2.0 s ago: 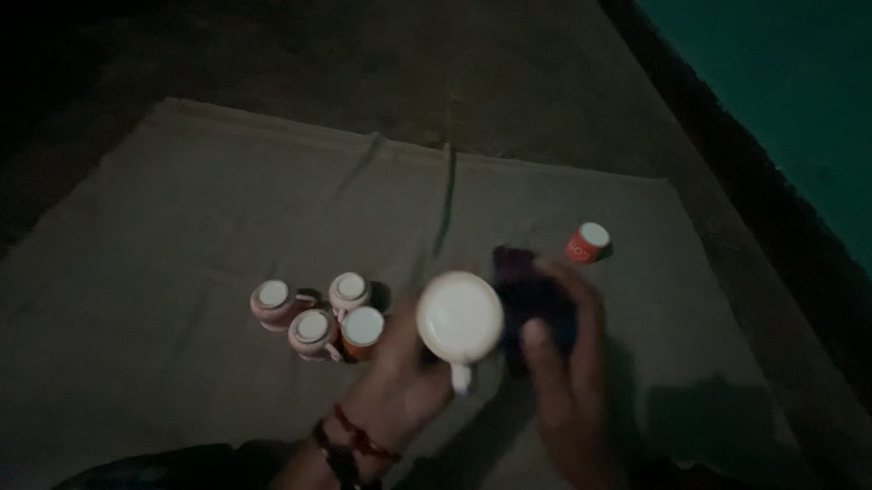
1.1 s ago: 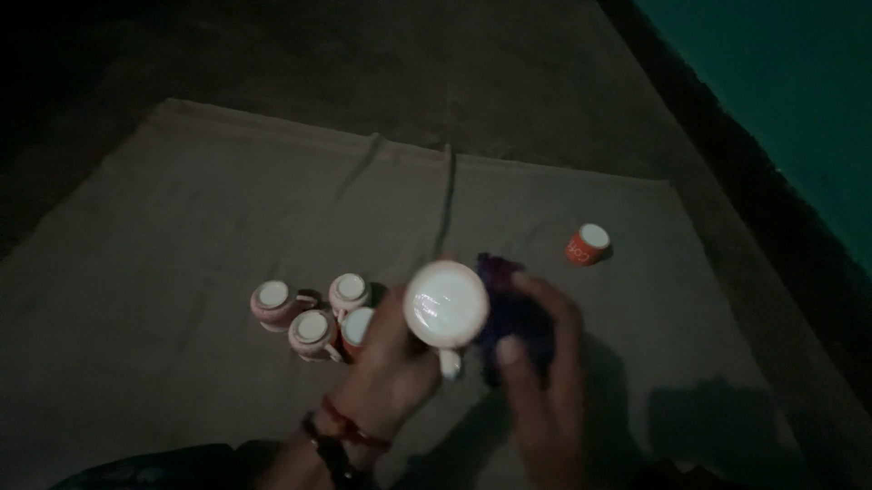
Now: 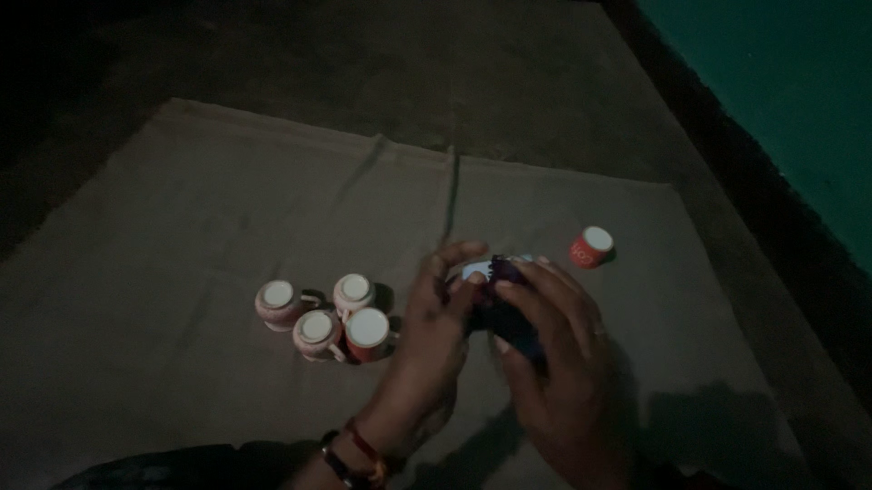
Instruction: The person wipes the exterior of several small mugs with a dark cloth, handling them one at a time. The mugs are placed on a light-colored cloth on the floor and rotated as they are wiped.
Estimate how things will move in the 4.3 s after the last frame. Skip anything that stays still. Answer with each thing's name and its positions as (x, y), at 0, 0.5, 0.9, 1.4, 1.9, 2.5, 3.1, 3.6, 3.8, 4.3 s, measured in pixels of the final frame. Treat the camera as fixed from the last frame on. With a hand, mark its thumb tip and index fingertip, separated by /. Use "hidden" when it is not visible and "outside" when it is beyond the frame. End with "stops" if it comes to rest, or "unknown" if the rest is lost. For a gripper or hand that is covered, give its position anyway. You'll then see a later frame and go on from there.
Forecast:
pale blue and white coffee mug: (493, 289) (556, 310) (486, 273) (547, 304) (506, 306) (481, 283) (520, 298) (510, 322) (508, 317) (548, 332)
dark wiping cloth: (508, 310) (594, 278) (490, 305) (583, 269) (532, 309) (545, 289) (575, 292) (559, 318) (520, 331) (579, 302)
left hand: (476, 267)/(478, 249) (541, 315)/(553, 243) (464, 262)/(460, 224) (523, 293)/(535, 246) (488, 280)/(482, 253) (441, 261)/(470, 237) (483, 284)/(513, 249) (470, 237)/(520, 253) (488, 250)/(510, 263) (531, 357)/(560, 270)
right hand: (501, 344)/(512, 281) (594, 274)/(604, 240) (491, 345)/(492, 278) (612, 271)/(581, 251) (529, 338)/(541, 273) (548, 305)/(565, 253) (596, 287)/(576, 261) (543, 332)/(549, 275) (523, 352)/(514, 301) (583, 279)/(560, 266)

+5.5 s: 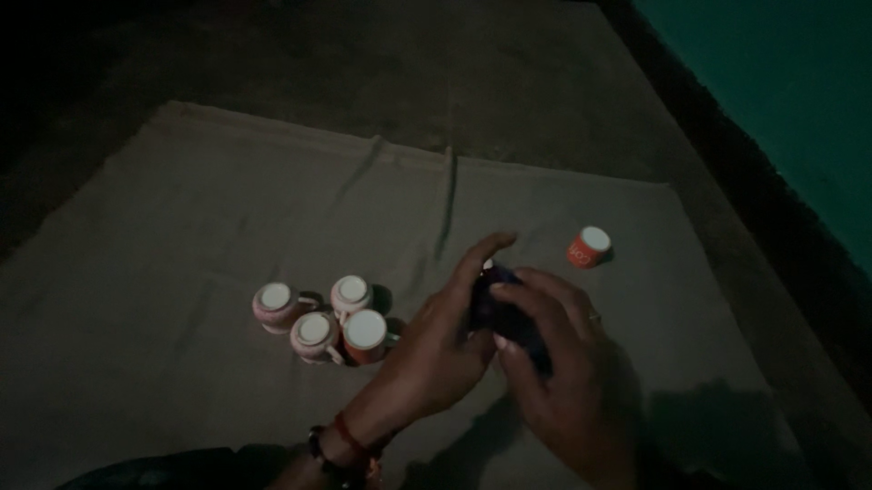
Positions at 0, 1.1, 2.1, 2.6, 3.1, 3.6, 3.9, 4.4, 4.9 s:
pale blue and white coffee mug: (496, 299) (516, 316) (550, 336) (502, 300) (549, 325) (511, 301) (554, 324) (507, 301) (539, 336)
dark wiping cloth: (508, 313) (553, 295) (566, 285) (519, 309) (579, 299) (554, 297) (578, 283) (555, 307) (573, 301)
left hand: (493, 334)/(508, 237) (508, 343)/(529, 244) (528, 370)/(566, 260) (496, 334)/(509, 237) (540, 359)/(576, 239) (532, 325)/(531, 227) (554, 362)/(584, 253) (535, 330)/(527, 229) (529, 372)/(553, 256)
right hand: (508, 340)/(510, 287) (555, 294)/(568, 256) (582, 280)/(574, 262) (512, 325)/(517, 277) (589, 270)/(556, 255) (544, 308)/(564, 258) (603, 260)/(579, 246) (538, 326)/(561, 267) (574, 290)/(571, 271)

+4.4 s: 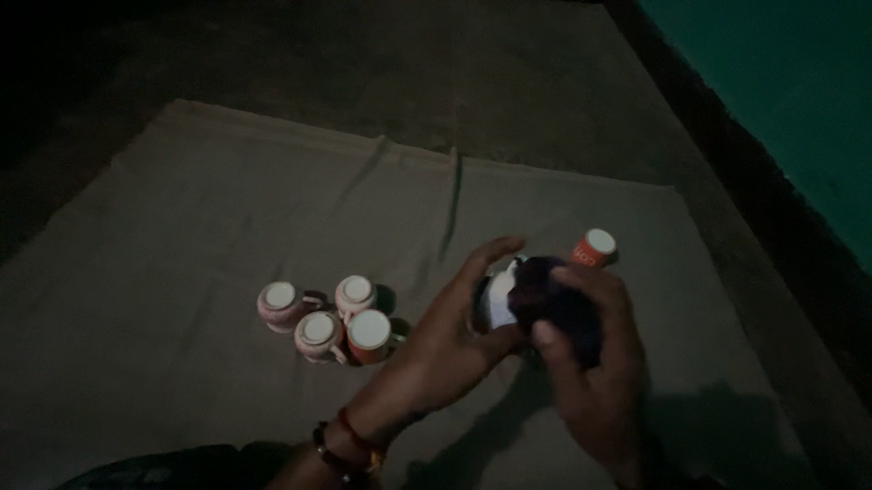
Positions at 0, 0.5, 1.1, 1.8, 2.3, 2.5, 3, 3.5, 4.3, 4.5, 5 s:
pale blue and white coffee mug: (508, 301) (541, 336) (516, 324) (487, 305) (474, 325) hidden hidden hidden (438, 307) stops
orange and white coffee mug: (594, 249) (594, 249) (594, 249) (594, 249) (594, 249) (594, 249) (594, 249) (594, 249) (594, 249) (599, 225) (593, 228)
dark wiping cloth: (556, 306) (574, 301) (563, 308) (543, 300) (497, 314) (480, 330) (442, 299) (423, 296) (604, 239) (597, 228) (592, 230)
left hand: (536, 329)/(529, 228) (530, 372)/(555, 256) (518, 370)/(544, 249) (484, 294)/(494, 259) (472, 333)/(468, 301) (472, 362)/(473, 328) (414, 324)/(420, 301) (409, 323)/(402, 294) (586, 269)/(589, 256) (594, 255)/(599, 234) (582, 256)/(586, 247)
right hand: (539, 326)/(563, 267) (575, 290)/(573, 271) (549, 303)/(559, 266) (516, 338)/(553, 258) (482, 337)/(498, 275) (468, 351)/(479, 294) (431, 318)/(446, 272) (420, 314)/(428, 274) (599, 248)/(609, 228) (599, 235)/(607, 215) (585, 244)/(592, 209)

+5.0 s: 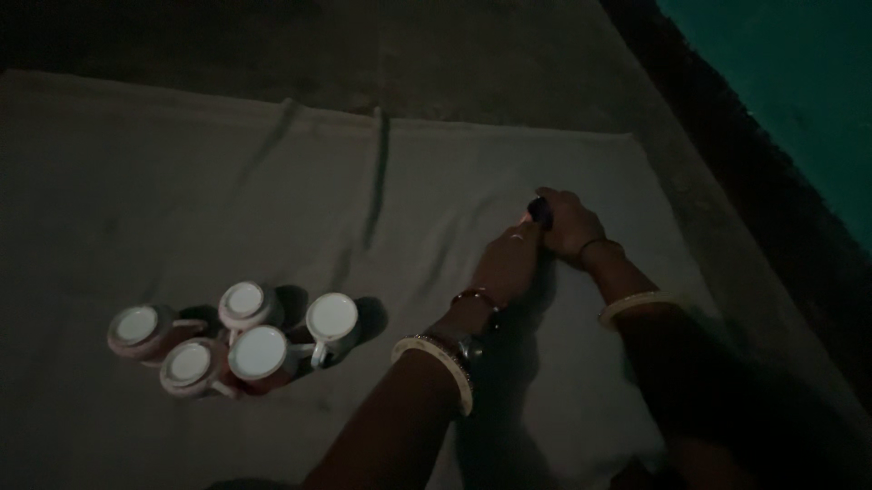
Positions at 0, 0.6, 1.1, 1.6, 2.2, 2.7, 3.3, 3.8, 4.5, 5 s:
orange and white coffee mug: (533, 216) (527, 266) (521, 325) (441, 414) (431, 430) (437, 406) (418, 396) (425, 392) (438, 421) (407, 379)
dark wiping cloth: (540, 211) (526, 274) (541, 317) (477, 382) (453, 406) (474, 372) (456, 381) (480, 366) (527, 371) (475, 392)
left hand: (527, 244)/(532, 232) (517, 297)/(512, 280) (494, 371)/(486, 325) (471, 436)/(442, 379) (442, 427)/(423, 347) (433, 424)/(428, 341) (412, 414)/(409, 328) (439, 412)/(417, 315) (459, 424)/(429, 320) (432, 368)/(390, 309)
right hand: (531, 229)/(540, 186) (524, 293)/(530, 253) (519, 343)/(547, 280) (446, 406)/(455, 351) (439, 410)/(453, 355) (465, 378)/(477, 343) (450, 398)/(458, 340) (466, 382)/(482, 315) (521, 388)/(541, 320) (457, 417)/(487, 334)

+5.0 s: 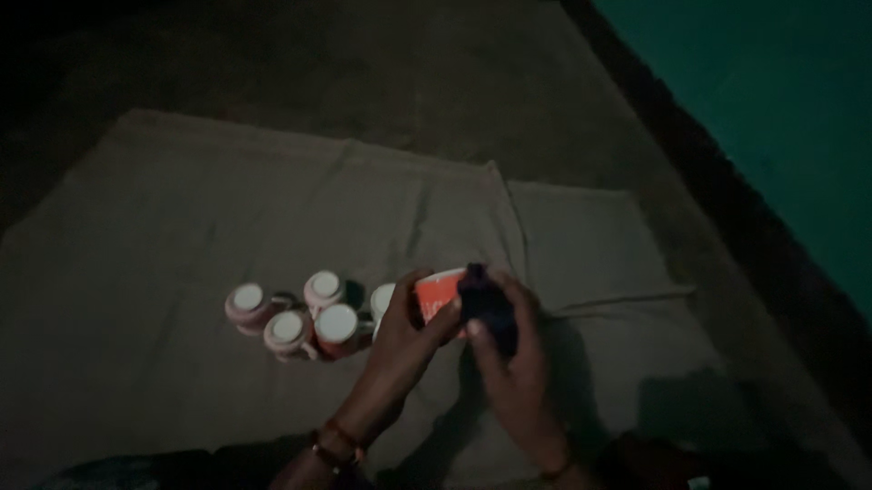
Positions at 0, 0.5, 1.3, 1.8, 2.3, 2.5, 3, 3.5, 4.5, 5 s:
orange and white coffee mug: (443, 301) (434, 305) (447, 313) (453, 322) (421, 305) (433, 314) (434, 322) (463, 341) (455, 331) (450, 329)
dark wiping cloth: (486, 310) (477, 310) (494, 317) (498, 314) (433, 340) (468, 331) (455, 336) (503, 324) (493, 328) (488, 321)
left hand: (458, 296)/(425, 273) (452, 291)/(419, 278) (417, 270)/(436, 283) (429, 276)/(457, 300) (391, 274)/(435, 283) (408, 280)/(428, 289) (416, 286)/(435, 300) (462, 321)/(459, 297) (441, 306)/(440, 300) (434, 300)/(438, 293)
right hand: (475, 323)/(493, 275) (459, 328)/(493, 279) (504, 311)/(497, 286) (490, 322)/(513, 280) (434, 367)/(439, 314) (465, 343)/(482, 299) (452, 354)/(465, 307) (506, 315)/(500, 298) (490, 329)/(499, 304) (481, 322)/(492, 284)

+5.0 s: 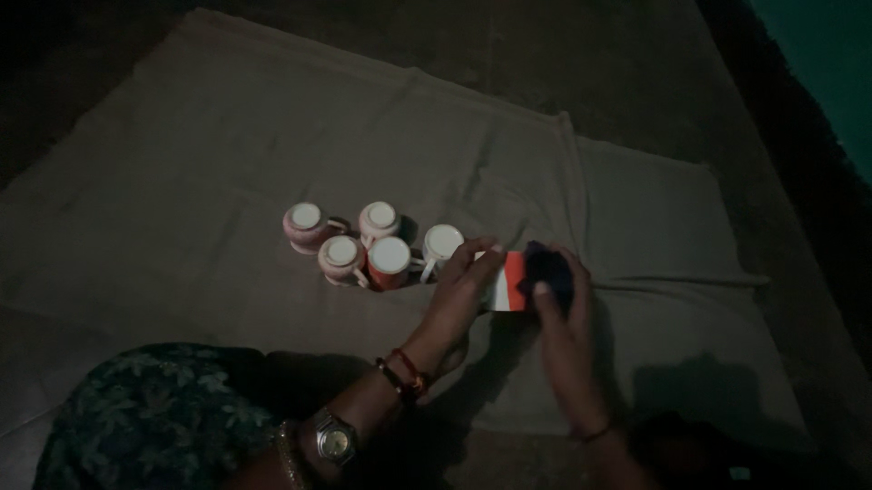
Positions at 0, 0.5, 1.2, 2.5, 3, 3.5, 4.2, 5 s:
orange and white coffee mug: (504, 282) (492, 271) (514, 277) (511, 297) (475, 280) (528, 302) (518, 304) (514, 299)
dark wiping cloth: (548, 279) (511, 290) (562, 283) (557, 280) (488, 300) (567, 276) (566, 286) (556, 288)
left hand: (494, 250)/(494, 244) (495, 247)/(496, 243) (498, 248)/(505, 254) (506, 236)/(525, 255) (452, 237)/(485, 253) (547, 275)/(533, 254) (520, 258)/(522, 265) (503, 248)/(512, 264)
right hand: (542, 278)/(556, 242) (516, 306)/(531, 256) (557, 283)/(565, 257) (546, 286)/(567, 249) (488, 329)/(496, 276) (581, 277)/(568, 262) (566, 286)/(579, 262) (552, 287)/(562, 261)

